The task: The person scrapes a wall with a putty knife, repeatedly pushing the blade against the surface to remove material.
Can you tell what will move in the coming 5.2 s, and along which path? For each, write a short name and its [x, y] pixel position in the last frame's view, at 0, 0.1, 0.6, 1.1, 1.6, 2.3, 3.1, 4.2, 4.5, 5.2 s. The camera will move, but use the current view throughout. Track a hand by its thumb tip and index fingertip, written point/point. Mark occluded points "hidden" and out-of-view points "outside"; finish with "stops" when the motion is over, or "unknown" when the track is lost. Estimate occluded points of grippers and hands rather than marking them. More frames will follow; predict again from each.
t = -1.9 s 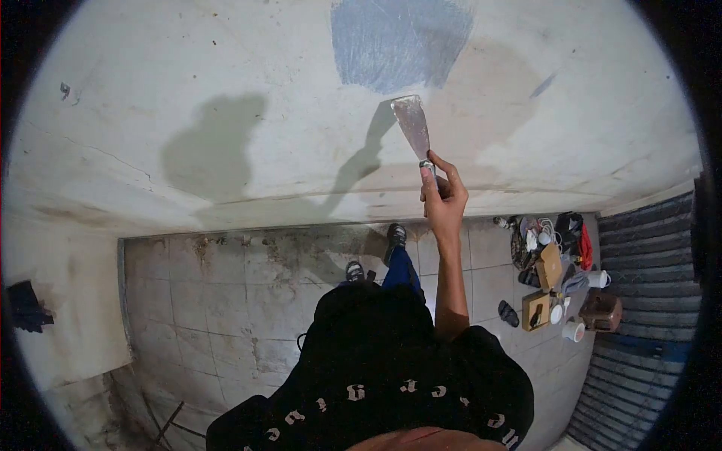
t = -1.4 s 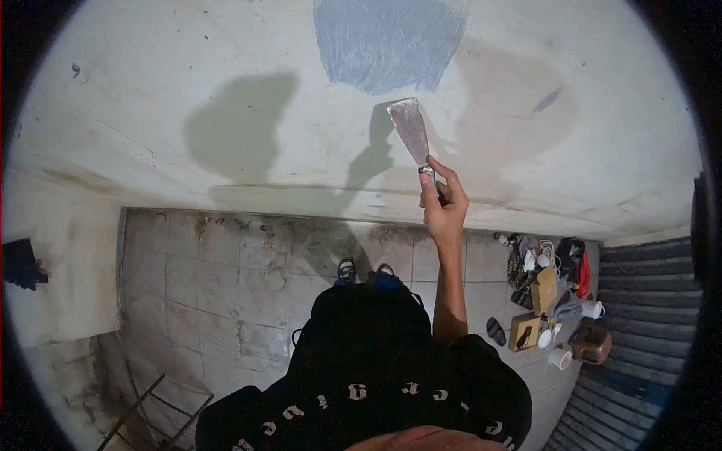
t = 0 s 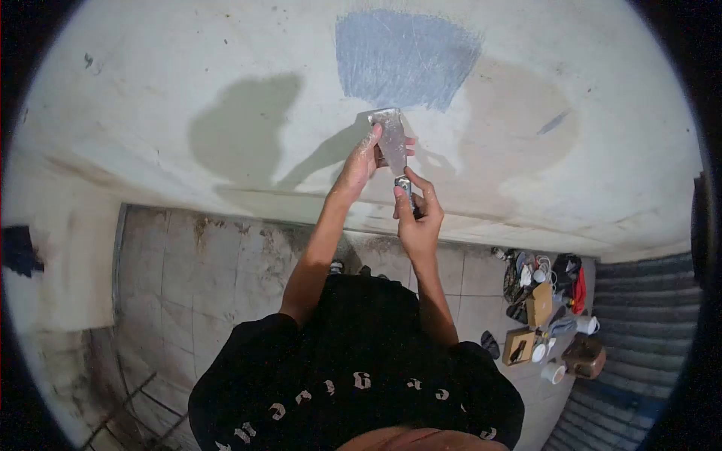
metal putty knife with dark handle: [398, 166] [394, 166] [400, 162] [411, 159] [425, 136] [414, 171] [455, 163] [449, 153] [467, 145] [467, 147]
left hand: [377, 124]/[403, 131] [380, 117]/[408, 125] [418, 113]/[429, 134] [429, 109]/[438, 132] [442, 77]/[450, 105] [396, 110]/[431, 136] [431, 138]/[434, 139] [412, 111]/[435, 125] [421, 111]/[445, 119] [416, 110]/[436, 120]
right hand: [398, 190]/[406, 170] [390, 189]/[401, 171] [394, 182]/[409, 170] [409, 187]/[415, 171] [422, 161]/[429, 143] [416, 198]/[419, 180] [466, 189]/[467, 180] [477, 167]/[456, 156] [496, 171]/[476, 151] [497, 173]/[475, 152]

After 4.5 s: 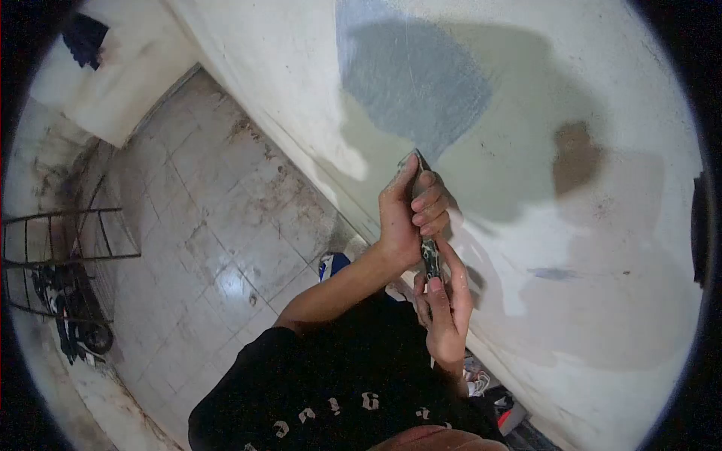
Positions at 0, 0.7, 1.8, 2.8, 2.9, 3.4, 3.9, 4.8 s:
metal putty knife with dark handle: [428, 229] [418, 231] [422, 239] [406, 223] [409, 237] [414, 240] [406, 225] [385, 225]
left hand: [408, 157]/[421, 182] [399, 151]/[409, 176] [411, 156]/[425, 177] [390, 137]/[402, 169] [399, 146]/[408, 180] [402, 148]/[415, 180] [384, 142]/[405, 174] [393, 164]/[410, 192]
right hand: [433, 282]/[439, 244] [420, 285]/[426, 244] [427, 280]/[436, 264] [413, 274]/[417, 262] [417, 276]/[421, 264] [414, 277]/[418, 270] [416, 265]/[420, 250] [381, 254]/[379, 246]

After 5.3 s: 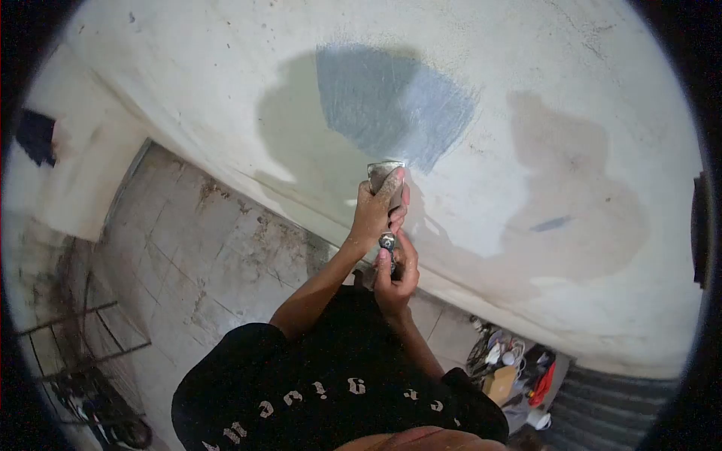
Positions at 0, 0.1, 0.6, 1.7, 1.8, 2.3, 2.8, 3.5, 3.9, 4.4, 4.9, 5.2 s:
metal putty knife with dark handle: [388, 222] [388, 223] [384, 223] [304, 298] [292, 299] [284, 334] [282, 266] [291, 168] [297, 175] [301, 176] [299, 176] [297, 171]
left hand: [400, 170]/[403, 201] [404, 170]/[405, 202] [407, 170]/[402, 201] [293, 273]/[301, 276] [279, 279]/[290, 283] [271, 307]/[280, 300] [267, 230]/[286, 230] [298, 109]/[325, 129] [307, 122]/[324, 145] [313, 125]/[321, 151] [310, 122]/[317, 149] [310, 118]/[316, 146]
right hand: [384, 252]/[400, 231] [383, 251]/[400, 231] [373, 247]/[391, 234] [308, 313]/[316, 304] [303, 314]/[311, 308] [286, 358]/[287, 349] [280, 291]/[291, 271] [284, 195]/[301, 177] [294, 201]/[307, 185] [296, 204]/[310, 189] [294, 204]/[307, 188] [291, 200]/[304, 184]

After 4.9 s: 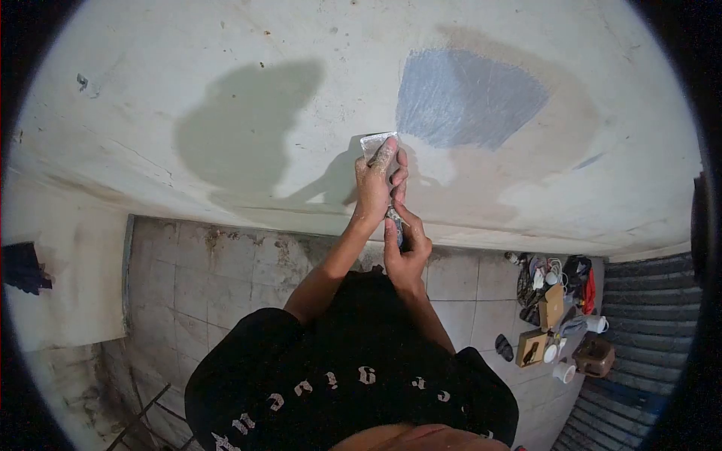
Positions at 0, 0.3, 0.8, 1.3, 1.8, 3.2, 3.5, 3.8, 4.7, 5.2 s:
metal putty knife with dark handle: [389, 195] [390, 192] [389, 176] [385, 180] [384, 172] [389, 173] [385, 183] stops
left hand: [391, 138]/[402, 163] [391, 134]/[403, 161] [392, 103]/[407, 137] [395, 103]/[404, 134] [398, 92]/[406, 125] [399, 88]/[411, 124] [393, 100]/[406, 135] stops
right hand: [388, 224]/[395, 204] [387, 222]/[396, 202] [388, 212]/[399, 189] [384, 212]/[395, 189] [378, 206]/[392, 184] [385, 203]/[401, 183] [382, 212]/[395, 192] stops

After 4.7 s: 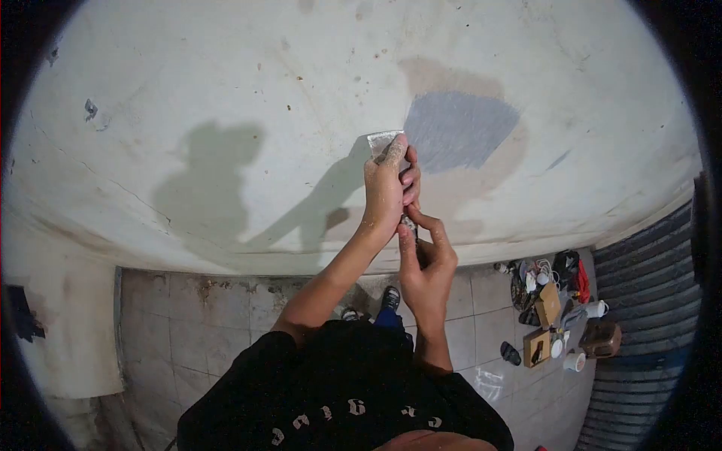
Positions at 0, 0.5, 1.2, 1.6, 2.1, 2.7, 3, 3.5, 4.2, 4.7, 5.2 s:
metal putty knife with dark handle: [403, 203] [401, 202] [400, 205] [406, 197] [405, 194] [412, 188] [409, 193] [412, 188] [416, 177] [412, 183] [407, 190]
left hand: [402, 134]/[413, 163] [404, 135]/[413, 160] [403, 130]/[411, 158] [404, 123]/[413, 152] [406, 119]/[416, 147] [413, 110]/[423, 141] [417, 118]/[423, 146] [423, 109]/[431, 141] [425, 98]/[433, 131] [417, 106]/[426, 138] [416, 103]/[423, 134]
right hand: [406, 228]/[413, 211] [404, 226]/[410, 209] [403, 226]/[412, 206] [403, 225]/[411, 206] [405, 219]/[414, 200] [414, 215]/[421, 194] [410, 224]/[418, 204] [412, 213]/[424, 195] [415, 211]/[426, 189] [410, 219]/[420, 197] [410, 218]/[418, 199]

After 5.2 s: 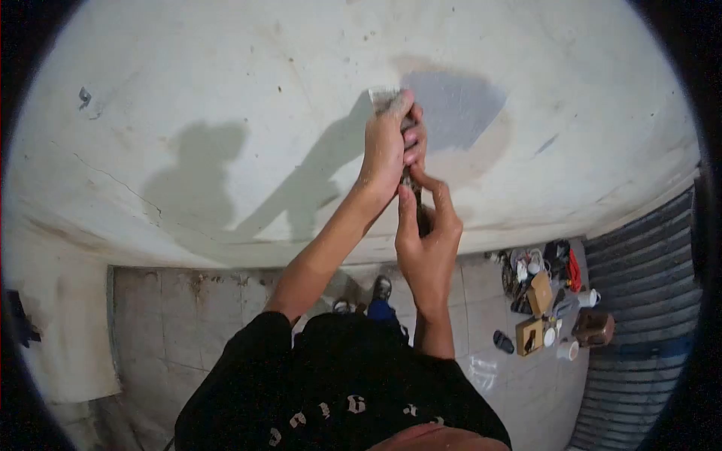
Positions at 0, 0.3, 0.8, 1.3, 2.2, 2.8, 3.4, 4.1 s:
left hand: [412, 80]/[419, 110] [409, 88]/[414, 117] [418, 78]/[423, 109] [412, 82]/[418, 111] [409, 80]/[415, 112] [407, 92]/[413, 124] [406, 83]/[412, 114] [418, 77]/[422, 108]

